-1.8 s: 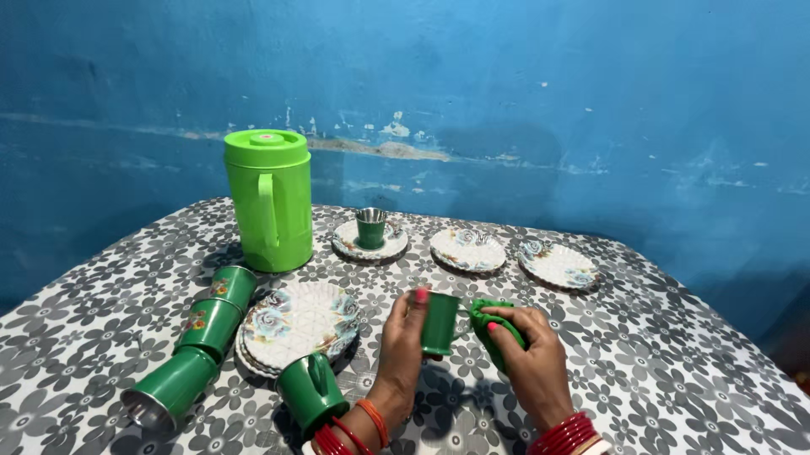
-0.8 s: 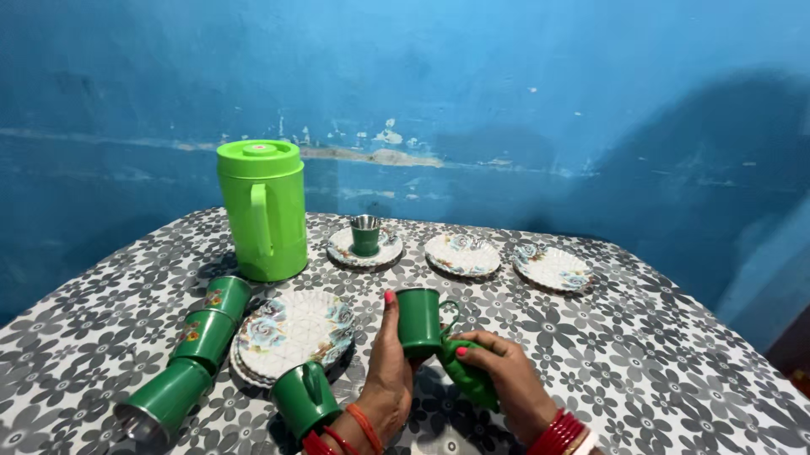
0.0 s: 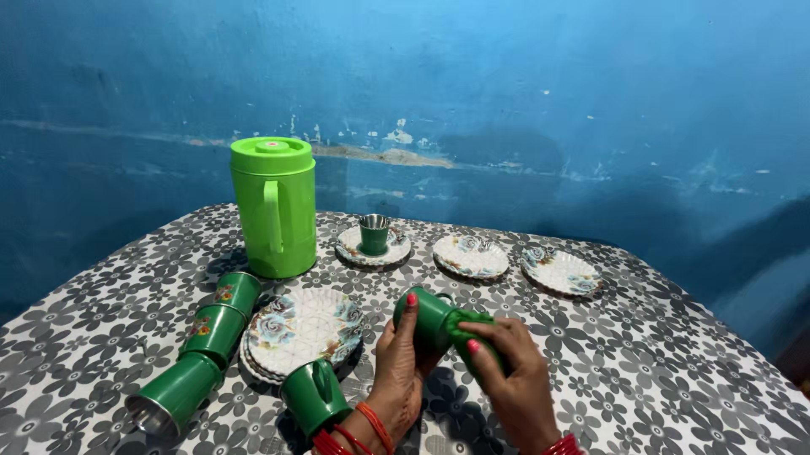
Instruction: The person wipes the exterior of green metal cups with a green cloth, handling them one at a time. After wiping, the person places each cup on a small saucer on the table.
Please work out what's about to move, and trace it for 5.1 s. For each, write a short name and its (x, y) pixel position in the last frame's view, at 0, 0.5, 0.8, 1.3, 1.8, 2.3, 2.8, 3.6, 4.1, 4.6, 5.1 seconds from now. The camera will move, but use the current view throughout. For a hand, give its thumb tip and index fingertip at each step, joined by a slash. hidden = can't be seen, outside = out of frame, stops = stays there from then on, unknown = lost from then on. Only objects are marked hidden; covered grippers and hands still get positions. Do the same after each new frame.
green metal cup: (427, 318) (433, 319) (442, 320) (439, 318) (437, 319) (437, 319) (439, 319) (473, 355) (469, 348) (476, 360) (452, 347)
green cloth: (473, 341) (468, 364) (488, 360) (481, 367) (475, 372) (474, 374) (476, 373) (498, 333) (494, 328) (495, 364) (482, 380)
left hand: (408, 299)/(419, 309) (421, 303)/(425, 309) (433, 308)/(426, 307) (434, 309)/(423, 300) (434, 307)/(424, 298) (433, 307)/(422, 299) (434, 306)/(419, 295) (484, 392)/(470, 300) (482, 377)/(460, 289) (490, 396)/(484, 309) (454, 319)/(442, 307)
right hand: (473, 348)/(464, 328) (461, 359)/(464, 342) (489, 336)/(481, 325) (480, 342)/(471, 339) (473, 348)/(465, 343) (473, 346)/(464, 343) (476, 348)/(465, 344) (515, 323)/(508, 303) (492, 327)/(495, 314) (497, 365)/(481, 358) (485, 353)/(472, 343)

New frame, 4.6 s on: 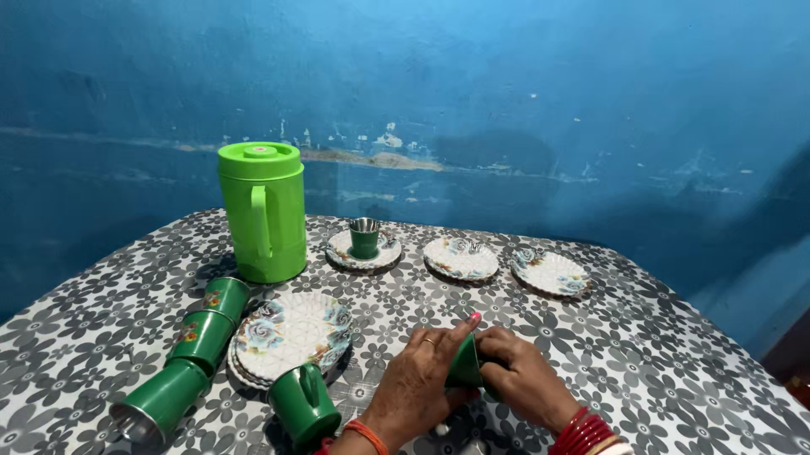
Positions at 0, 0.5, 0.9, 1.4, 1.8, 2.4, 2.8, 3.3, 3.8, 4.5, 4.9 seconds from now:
green metal cup: (463, 363) (439, 350) (428, 354) (438, 359) (439, 358) (446, 349) (457, 350) (440, 349) (451, 342) stops
green cloth: (483, 367) (471, 383) (468, 390) (464, 398) (464, 400) (470, 379) (493, 381) (469, 380) (484, 384) (486, 382) (475, 389)
left hand: (478, 398)/(471, 312) (440, 322)/(429, 310) (418, 318)/(428, 329) (430, 318)/(429, 330) (427, 314)/(432, 317) (423, 315)/(442, 313) (441, 323)/(452, 304) (429, 315)/(437, 313) (441, 320)/(442, 300) (432, 315)/(439, 299) (439, 321)/(439, 310)
right hand: (485, 368)/(470, 361) (473, 356)/(461, 346) (452, 397)/(445, 369) (471, 368)/(460, 357) (459, 379)/(450, 356) (468, 378)/(461, 353) (494, 350)/(478, 350) (462, 390)/(458, 356) (487, 353)/(476, 347) (482, 355)/(467, 338) (476, 362)/(464, 345)

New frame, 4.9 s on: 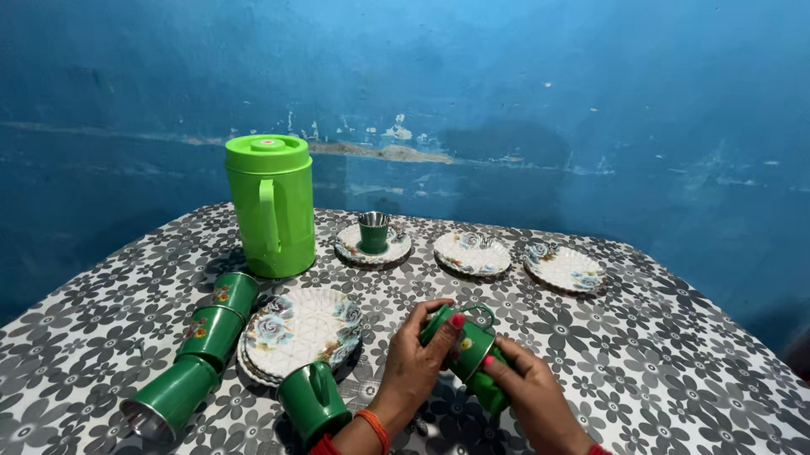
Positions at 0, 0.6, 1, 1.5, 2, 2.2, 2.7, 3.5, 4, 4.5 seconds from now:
green cloth: (489, 388) (504, 378) (497, 386) (503, 381) (495, 387) (491, 376) (501, 385) (506, 377) (492, 377) (507, 377)
left hand: (453, 320)/(453, 307) (459, 324)/(462, 293) (463, 321)/(458, 300) (449, 314)/(454, 293) (453, 314)/(458, 302) (441, 309)/(454, 320) (454, 318)/(456, 303) (456, 319)/(457, 293) (450, 316)/(444, 316) (452, 316)/(456, 299)
right hand: (490, 361)/(478, 344) (509, 343)/(493, 341) (498, 354)/(485, 339) (499, 348)/(483, 332) (493, 358)/(481, 339) (483, 383)/(483, 350) (501, 350)/(482, 344) (510, 346)/(493, 340) (481, 378)/(478, 354) (510, 344)/(489, 340)

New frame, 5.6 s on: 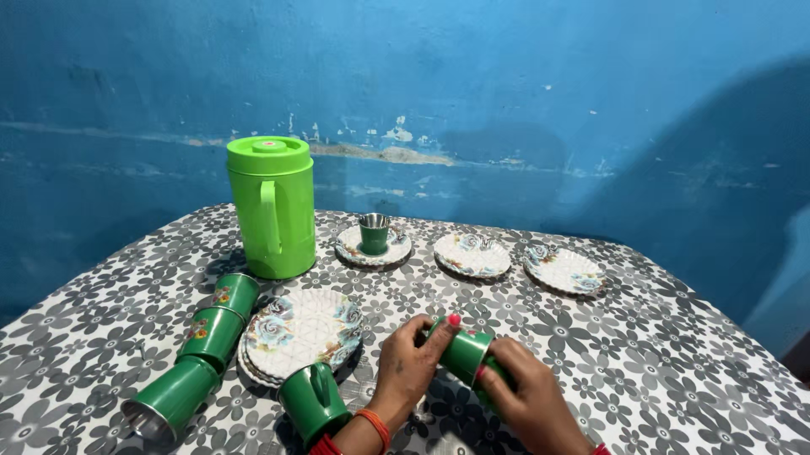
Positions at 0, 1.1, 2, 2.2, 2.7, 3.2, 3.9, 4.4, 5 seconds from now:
green metal cup: (461, 351) (467, 335) (458, 343) (474, 337) (462, 343) (470, 339) (475, 336) (461, 343) (463, 340)
green cloth: (491, 380) (495, 382) (492, 381) (507, 379) (491, 375) (503, 383) (511, 376) (495, 374) (494, 384)
left hand: (452, 321)/(445, 336) (436, 312)/(451, 316) (425, 305)/(449, 309) (441, 312)/(454, 290) (436, 310)/(452, 326) (457, 321)/(456, 298) (467, 329)/(462, 294) (455, 324)/(450, 322) (460, 326)/(449, 307)
right hand: (483, 375)/(481, 356) (493, 360)/(489, 338) (485, 371)/(478, 343) (508, 346)/(491, 335) (482, 380)/(483, 350) (501, 348)/(485, 339) (514, 340)/(496, 340) (482, 378)/(482, 351) (487, 364)/(480, 346)

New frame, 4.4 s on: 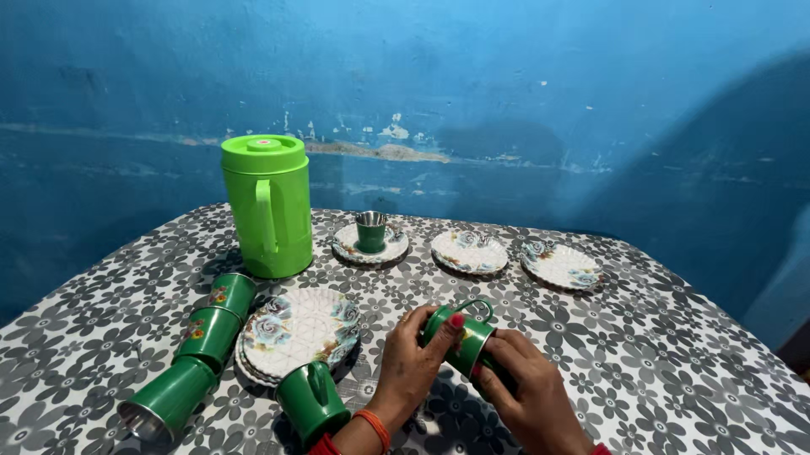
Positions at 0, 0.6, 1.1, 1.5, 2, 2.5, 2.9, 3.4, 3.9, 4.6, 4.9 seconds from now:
green metal cup: (461, 340) (462, 338) (470, 336) (459, 343) (459, 351) (453, 349) (443, 334) (452, 341) (447, 339) (473, 349) (460, 349)
green cloth: (495, 370) (494, 381) (505, 378) (492, 375) (491, 389) (486, 372) (516, 345) (498, 352) (484, 336) (511, 333) (502, 336)
left hand: (454, 322)/(450, 319) (460, 323)/(448, 304) (462, 324)/(458, 300) (459, 322)/(450, 328) (437, 310)/(458, 315) (429, 309)/(453, 316) (407, 302)/(442, 306) (424, 308)/(449, 309) (423, 311)/(449, 310) (455, 324)/(462, 307) (450, 331)/(460, 311)
right hand: (481, 374)/(482, 348) (486, 361)/(479, 342) (504, 344)/(490, 334) (481, 370)/(480, 355) (485, 361)/(475, 347) (471, 379)/(467, 357) (535, 333)/(516, 309) (488, 354)/(490, 316) (475, 373)/(463, 333) (508, 359)/(495, 315) (497, 362)/(487, 311)

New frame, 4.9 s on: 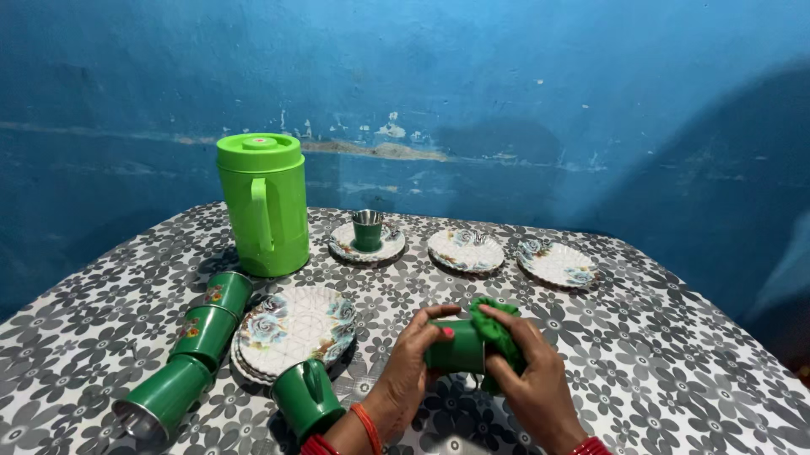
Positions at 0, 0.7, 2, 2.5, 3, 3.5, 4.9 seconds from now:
green metal cup: (456, 346) (465, 350) (436, 338) (447, 347) (449, 352) (462, 351) (468, 338)
green cloth: (497, 334) (501, 330) (477, 345) (487, 383) (478, 368) (501, 382) (504, 379)
left hand: (445, 329)/(456, 309) (449, 324)/(463, 327) (415, 306)/(437, 308) (438, 318)/(446, 311) (432, 309)/(442, 309) (453, 320)/(455, 302) (448, 315)/(451, 283)
right hand: (492, 359)/(483, 309) (498, 357)/(487, 312) (481, 372)/(471, 324) (494, 349)/(483, 353) (474, 383)/(463, 351) (496, 346)/(484, 353) (499, 345)/(480, 339)

